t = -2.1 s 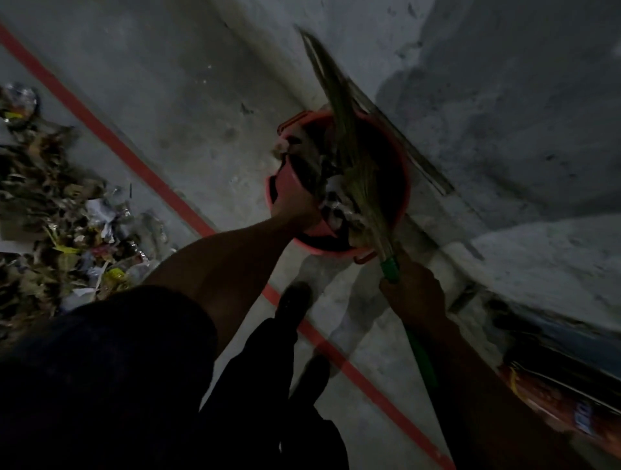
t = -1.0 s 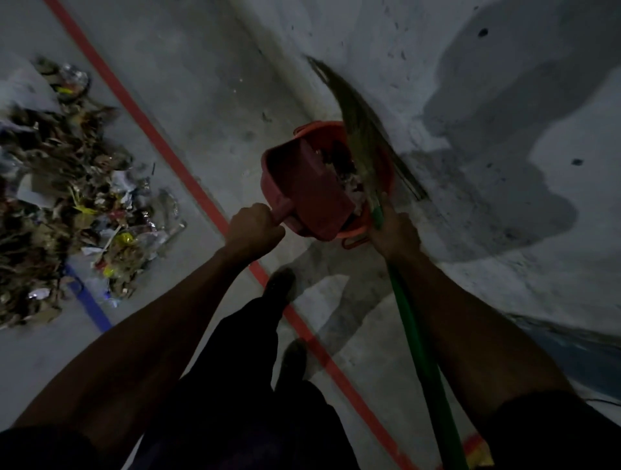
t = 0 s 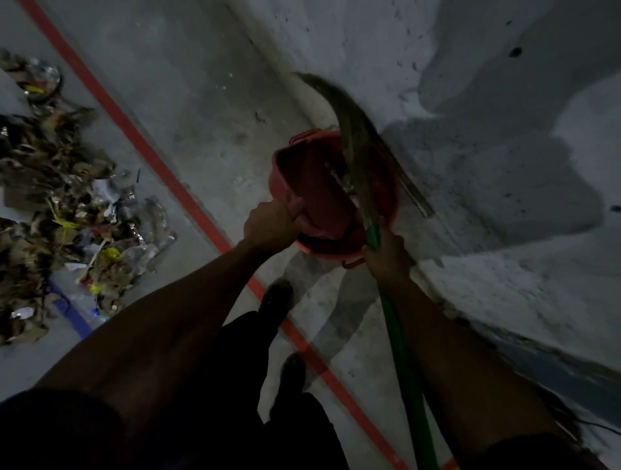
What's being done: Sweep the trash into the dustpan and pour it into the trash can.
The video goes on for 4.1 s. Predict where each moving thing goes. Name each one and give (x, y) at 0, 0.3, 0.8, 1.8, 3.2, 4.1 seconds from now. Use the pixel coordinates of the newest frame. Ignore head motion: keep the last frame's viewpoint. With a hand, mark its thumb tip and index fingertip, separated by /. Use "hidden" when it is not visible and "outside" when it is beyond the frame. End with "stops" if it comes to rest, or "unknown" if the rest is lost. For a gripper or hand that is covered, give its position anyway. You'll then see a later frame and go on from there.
red plastic dustpan: (312, 189) (306, 206) (236, 290) outside outside outside
straw broom with green handle: (372, 233) (378, 247) (349, 336) outside outside outside
left hand: (302, 216)/(289, 224) (281, 239)/(274, 241) (229, 325)/(217, 353) outside outside outside
right hand: (365, 244)/(383, 215) (371, 256)/(384, 224) (336, 359)/(341, 346) outside outside outside

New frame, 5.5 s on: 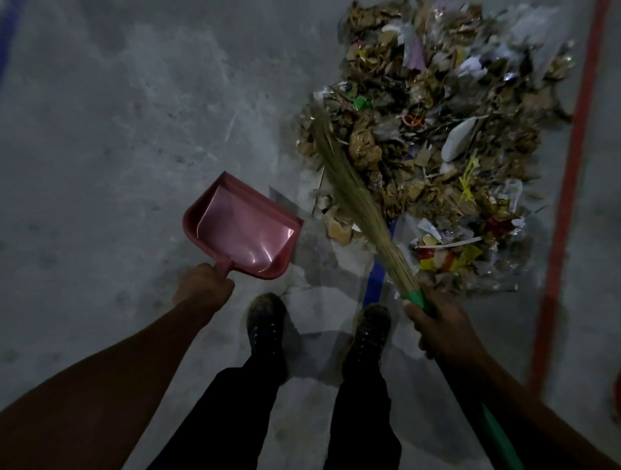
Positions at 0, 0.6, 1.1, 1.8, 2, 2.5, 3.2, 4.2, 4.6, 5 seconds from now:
red plastic dustpan: (243, 228) (308, 259) (335, 223) (345, 187) (340, 188) (341, 168) (345, 160) (375, 159) (409, 167) (470, 231)
straw broom with green handle: (412, 294) (447, 228) (458, 201) (448, 207) (468, 184) (466, 116) (464, 131) (450, 193) (517, 225) outside
pile of cardboard and plastic scraps: (437, 136) (437, 136) (438, 140) (435, 131) (437, 134) (433, 140) (434, 140) (459, 133) (451, 129) (451, 129)
clump of crumpled brown paper and plastic scraps: (361, 160) (361, 160) (360, 173) (350, 163) (349, 166) (353, 150) (355, 140) (375, 139) (409, 138) (468, 176)
left hand: (227, 283)/(216, 281) (295, 282)/(280, 297) (331, 256)/(316, 262) (340, 214)/(325, 217) (331, 216)/(317, 221) (332, 192)/(321, 195) (333, 181)/(318, 181) (364, 183)/(349, 186) (393, 205)/(371, 210) (428, 308)/(382, 312)
right hand: (404, 299)/(407, 284) (439, 232)/(439, 225) (453, 210)/(458, 185) (444, 216)/(447, 189) (463, 198)/(471, 166) (464, 125)/(467, 115) (458, 143)/(458, 126) (446, 206)/(455, 176) (512, 240)/(526, 199) outside

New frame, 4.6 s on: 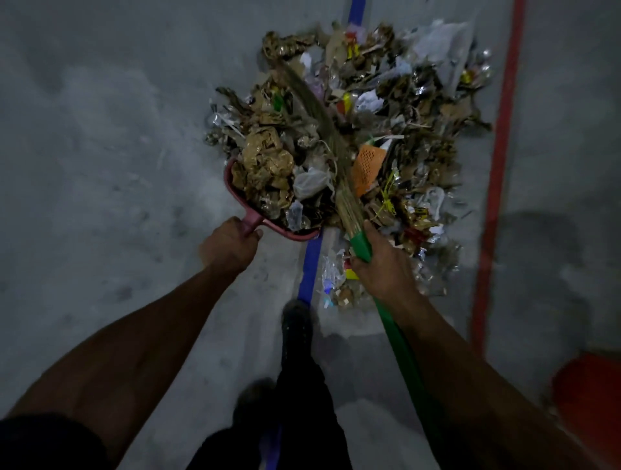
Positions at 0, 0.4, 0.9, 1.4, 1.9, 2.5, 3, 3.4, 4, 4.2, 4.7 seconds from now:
red plastic dustpan: (275, 192) (215, 263) outside outside outside outside outside outside outside outside outside
straw broom with green handle: (359, 242) (365, 399) outside outside outside outside outside outside outside outside outside
clump of crumpled brown paper and plastic scraps: (278, 165) (228, 210) (197, 341) outside outside outside outside outside outside stops
left hand: (259, 227)/(243, 233) (177, 330)/(151, 334) outside outside outside outside outside outside outside outside outside
right hand: (352, 256)/(369, 217) (350, 432)/(374, 344) outside outside unknown

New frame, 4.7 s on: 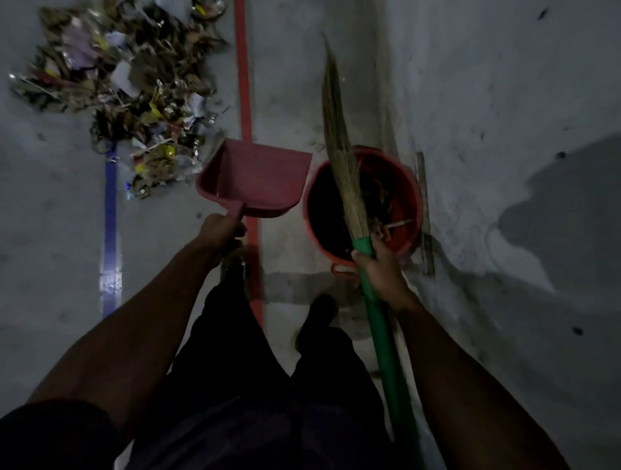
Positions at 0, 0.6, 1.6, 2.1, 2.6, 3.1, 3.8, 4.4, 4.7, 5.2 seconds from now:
red plastic dustpan: (256, 178) (180, 116) (181, 136) (160, 135) (133, 129) (124, 130) (103, 161) (126, 217) (130, 215) (117, 220)
straw broom with green handle: (363, 244) (268, 158) (248, 159) (230, 160) (219, 121) (180, 93) (134, 77) (209, 158) (185, 138) (155, 127)
pile of cardboard and plastic scraps: (131, 78) (131, 78) (131, 78) (131, 78) (131, 78) (131, 78) (131, 78) (131, 78) (152, 86) (140, 77)
left hand: (243, 217)/(241, 232) (180, 161)/(174, 161) (183, 170)/(176, 174) (169, 166)/(165, 169) (148, 159)/(146, 165) (142, 149)/(143, 149) (136, 171)/(137, 171) (156, 207)/(159, 214) (160, 216)/(161, 216) (149, 221)/(149, 221)
right hand: (353, 252)/(356, 234) (261, 164)/(258, 164) (242, 162)/(242, 159) (223, 163)/(229, 163) (214, 126)/(214, 125) (176, 98)/(177, 98) (135, 86)/(131, 81) (214, 158)/(209, 162) (189, 140)/(183, 139) (159, 133)/(160, 132)

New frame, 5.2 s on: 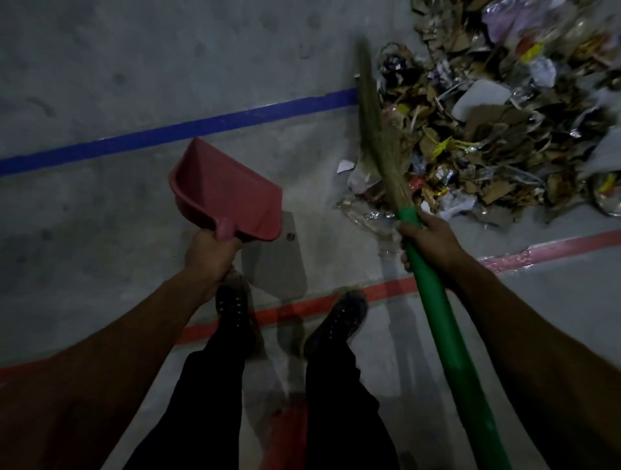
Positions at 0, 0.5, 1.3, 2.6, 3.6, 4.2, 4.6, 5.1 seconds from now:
red plastic dustpan: (226, 192) (180, 162) outside outside outside outside outside outside
straw broom with green handle: (408, 215) (359, 210) (339, 5) outside outside outside outside outside
pile of cardboard and plastic scraps: (485, 116) (478, 97) (491, 32) (510, 46) (497, 78) (489, 79) (487, 113) (477, 130)
left hand: (236, 243)/(233, 247) (187, 222)/(182, 224) outside outside outside outside outside outside
right hand: (397, 226)/(399, 218) (349, 222)/(356, 214) (323, 17)/(334, 11) outside outside outside outside outside

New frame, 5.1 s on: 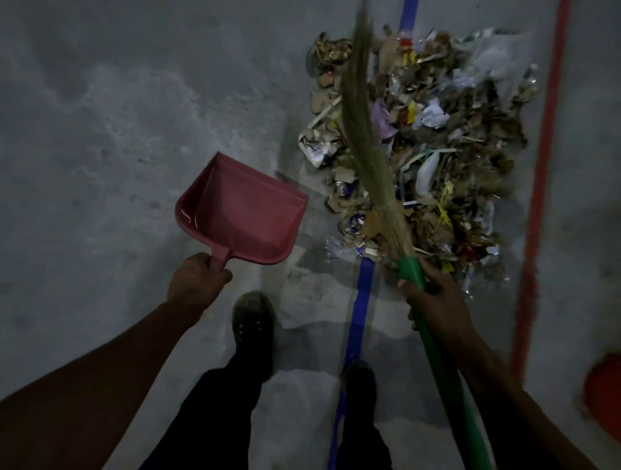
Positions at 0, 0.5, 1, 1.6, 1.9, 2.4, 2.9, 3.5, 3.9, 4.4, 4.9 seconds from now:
red plastic dustpan: (243, 211) (349, 292) (400, 322) (408, 282) (401, 263) (395, 251) (394, 247) (402, 237) (392, 249) (395, 252) (398, 252)
straw broom with green handle: (408, 266) (499, 295) (494, 309) (507, 271) (505, 227) (475, 252) (503, 252) (484, 260) (499, 241) (476, 262) (503, 258)
pile of cardboard and plastic scraps: (422, 150) (422, 150) (422, 150) (412, 174) (403, 158) (400, 148) stops
left hand: (228, 274)/(219, 274) (339, 343)/(329, 340) (398, 369)/(389, 369) (407, 310)/(399, 318) (396, 283)/(385, 293) (384, 266)/(368, 260) (385, 261)/(370, 251) (392, 248)/(379, 242) (384, 260)/(370, 251) stops
right hand: (403, 282)/(411, 254) (495, 319)/(493, 306) (492, 331)/(497, 321) (500, 284)/(504, 277) (498, 238)/(505, 232) (472, 263)/(480, 256) (494, 262)/(501, 254) (479, 271)/(486, 259) (491, 251)/(499, 239) (474, 274)/(479, 261) (494, 266)/(500, 264)

